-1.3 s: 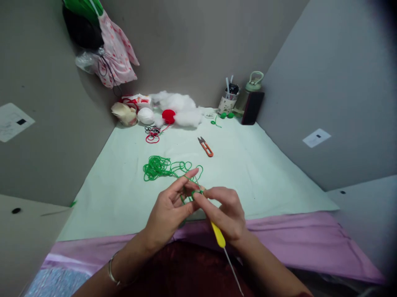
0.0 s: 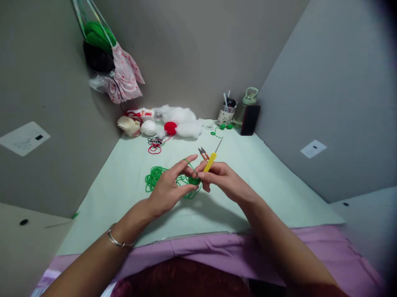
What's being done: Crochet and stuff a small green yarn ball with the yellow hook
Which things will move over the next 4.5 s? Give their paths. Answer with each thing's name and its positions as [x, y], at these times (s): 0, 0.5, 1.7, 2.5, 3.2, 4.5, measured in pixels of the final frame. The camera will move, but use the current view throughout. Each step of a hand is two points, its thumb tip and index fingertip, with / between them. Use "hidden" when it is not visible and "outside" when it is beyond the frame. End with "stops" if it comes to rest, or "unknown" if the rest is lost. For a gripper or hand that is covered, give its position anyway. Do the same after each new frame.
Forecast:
yellow crochet hook: [210, 162] [204, 163] [198, 164] [200, 164] [210, 169] [248, 191]
small green crocheted ball: [194, 181] [189, 181] [188, 183] [188, 181] [191, 184] [227, 199]
left hand: [197, 186]/[197, 157] [188, 170]/[191, 161] [196, 184]/[196, 169] [197, 182]/[197, 167] [195, 184]/[200, 167] [193, 198]/[199, 191]
right hand: [197, 175]/[194, 176] [193, 171]/[195, 179] [189, 174]/[192, 181] [189, 174]/[192, 182] [195, 175]/[192, 179] [234, 194]/[228, 193]

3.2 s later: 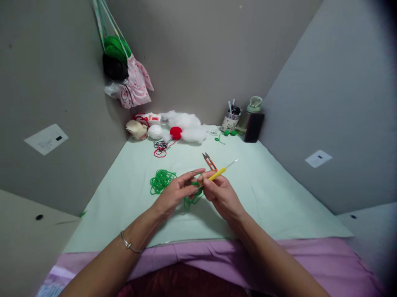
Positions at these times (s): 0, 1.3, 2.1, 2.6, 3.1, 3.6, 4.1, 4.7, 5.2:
yellow crochet hook: [216, 174] [255, 196] [231, 192] [232, 190] [231, 197] [238, 206] [248, 225] [251, 195] [235, 253]
small green crocheted ball: [197, 188] [234, 204] [211, 200] [212, 194] [205, 197] [203, 195] [204, 203] [202, 207] [205, 205]
left hand: [202, 188]/[206, 171] [201, 202]/[206, 195] [113, 159]/[154, 188] [199, 205]/[191, 204] [205, 206]/[200, 179] [202, 203]/[189, 170] [206, 211]/[199, 176] [203, 216]/[203, 178] [207, 212]/[201, 178]
right hand: [203, 179]/[199, 183] [241, 199]/[236, 198] [220, 188]/[212, 188] [220, 184]/[214, 184] [215, 187]/[209, 186] [216, 193]/[211, 191] [220, 201]/[219, 199] [230, 197]/[221, 203] [215, 212]/[205, 210]

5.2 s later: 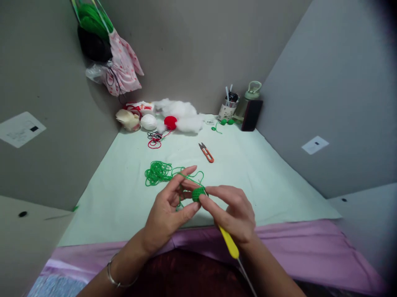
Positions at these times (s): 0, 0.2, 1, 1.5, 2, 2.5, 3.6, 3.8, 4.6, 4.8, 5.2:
yellow crochet hook: [229, 241] [234, 242] [239, 194] [248, 204] [242, 188] [238, 183] [243, 192] [243, 192] [222, 248] [239, 239] [248, 207]
small green crocheted ball: [199, 195] [199, 199] [199, 195] [197, 193] [198, 195] [198, 199] [196, 201] [197, 203] [201, 202] [199, 203] [194, 206]
left hand: [201, 202]/[195, 167] [199, 201]/[202, 173] [199, 200]/[197, 170] [196, 198]/[199, 170] [198, 200]/[199, 172] [202, 208]/[201, 175] [197, 208]/[208, 183] [196, 208]/[210, 184] [201, 196]/[200, 176] [201, 200]/[203, 177] [199, 207]/[200, 173]
right hand: [210, 201]/[199, 200] [210, 202]/[200, 202] [212, 190]/[205, 189] [219, 193]/[212, 189] [222, 187]/[214, 189] [221, 185]/[214, 188] [218, 197]/[209, 203] [219, 199]/[210, 205] [207, 214]/[195, 221] [211, 212]/[201, 209] [218, 205]/[210, 205]

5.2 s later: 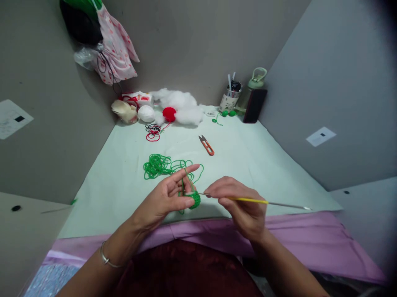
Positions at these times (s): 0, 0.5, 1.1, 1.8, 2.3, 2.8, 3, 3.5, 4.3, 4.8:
yellow crochet hook: [249, 200] [238, 198] [225, 207] [240, 178] [237, 186] [230, 180] [230, 179] [236, 180] [235, 183] [221, 211]
small green crocheted ball: [193, 200] [194, 192] [193, 196] [192, 201] [196, 195] [195, 196] [193, 198] [192, 199] [190, 198] [185, 194]
left hand: [198, 200]/[199, 165] [198, 199]/[196, 167] [201, 204]/[195, 163] [193, 194]/[207, 176] [200, 199]/[196, 166] [200, 201]/[198, 165] [197, 201]/[198, 168] [196, 204]/[200, 169] [194, 202]/[202, 170] [190, 197]/[204, 180]
right hand: [218, 199]/[210, 198] [210, 195]/[202, 197] [202, 193]/[193, 191] [223, 184]/[216, 187] [214, 188]/[206, 187] [215, 181]/[209, 185] [214, 181]/[208, 186] [215, 186]/[208, 190] [212, 191]/[202, 196] [199, 203]/[190, 205]

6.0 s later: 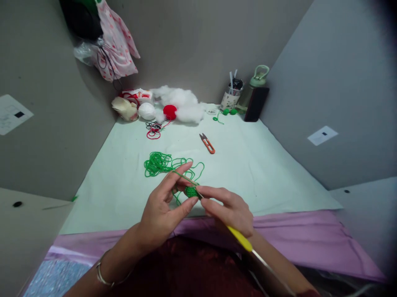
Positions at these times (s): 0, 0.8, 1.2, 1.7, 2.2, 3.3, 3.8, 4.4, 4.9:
yellow crochet hook: [239, 238] [240, 191] [240, 187] [246, 196] [243, 181] [226, 247] [239, 230] [240, 185] [235, 201]
small green crocheted ball: [192, 192] [192, 198] [191, 207] [199, 200] [195, 196] [192, 193] [198, 196] [190, 196] [182, 210]
left hand: [196, 195]/[191, 164] [196, 203]/[197, 169] [192, 215]/[200, 175] [200, 206]/[204, 173] [199, 202]/[200, 169] [199, 195]/[193, 166] [204, 198]/[201, 169] [196, 203]/[201, 174] [181, 220]/[203, 195]
right hand: [204, 206]/[195, 200] [216, 191]/[205, 195] [222, 194]/[213, 196] [221, 193]/[212, 192] [223, 187]/[213, 191] [198, 206]/[193, 203] [207, 204]/[199, 199] [216, 189]/[208, 190] [208, 206]/[200, 208]

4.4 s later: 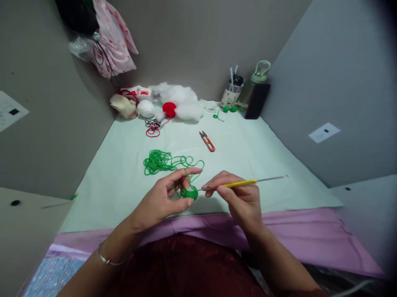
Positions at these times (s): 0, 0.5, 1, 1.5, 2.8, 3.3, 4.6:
yellow crochet hook: [240, 183] [234, 199] [250, 200] [252, 182] [233, 190] [233, 188] [228, 183]
small green crocheted ball: [189, 194] [181, 208] [191, 191] [187, 189] [193, 191] [193, 190] [192, 194]
left hand: [196, 201]/[200, 171] [180, 219]/[202, 193] [204, 197]/[203, 166] [197, 192]/[202, 173] [205, 198]/[197, 161] [193, 187]/[197, 163] [195, 194]/[194, 163]
right hand: [216, 187]/[207, 188] [207, 204]/[199, 207] [214, 195]/[207, 196] [228, 183]/[222, 185] [207, 187]/[200, 186] [209, 186]/[201, 184] [209, 185]/[203, 182]

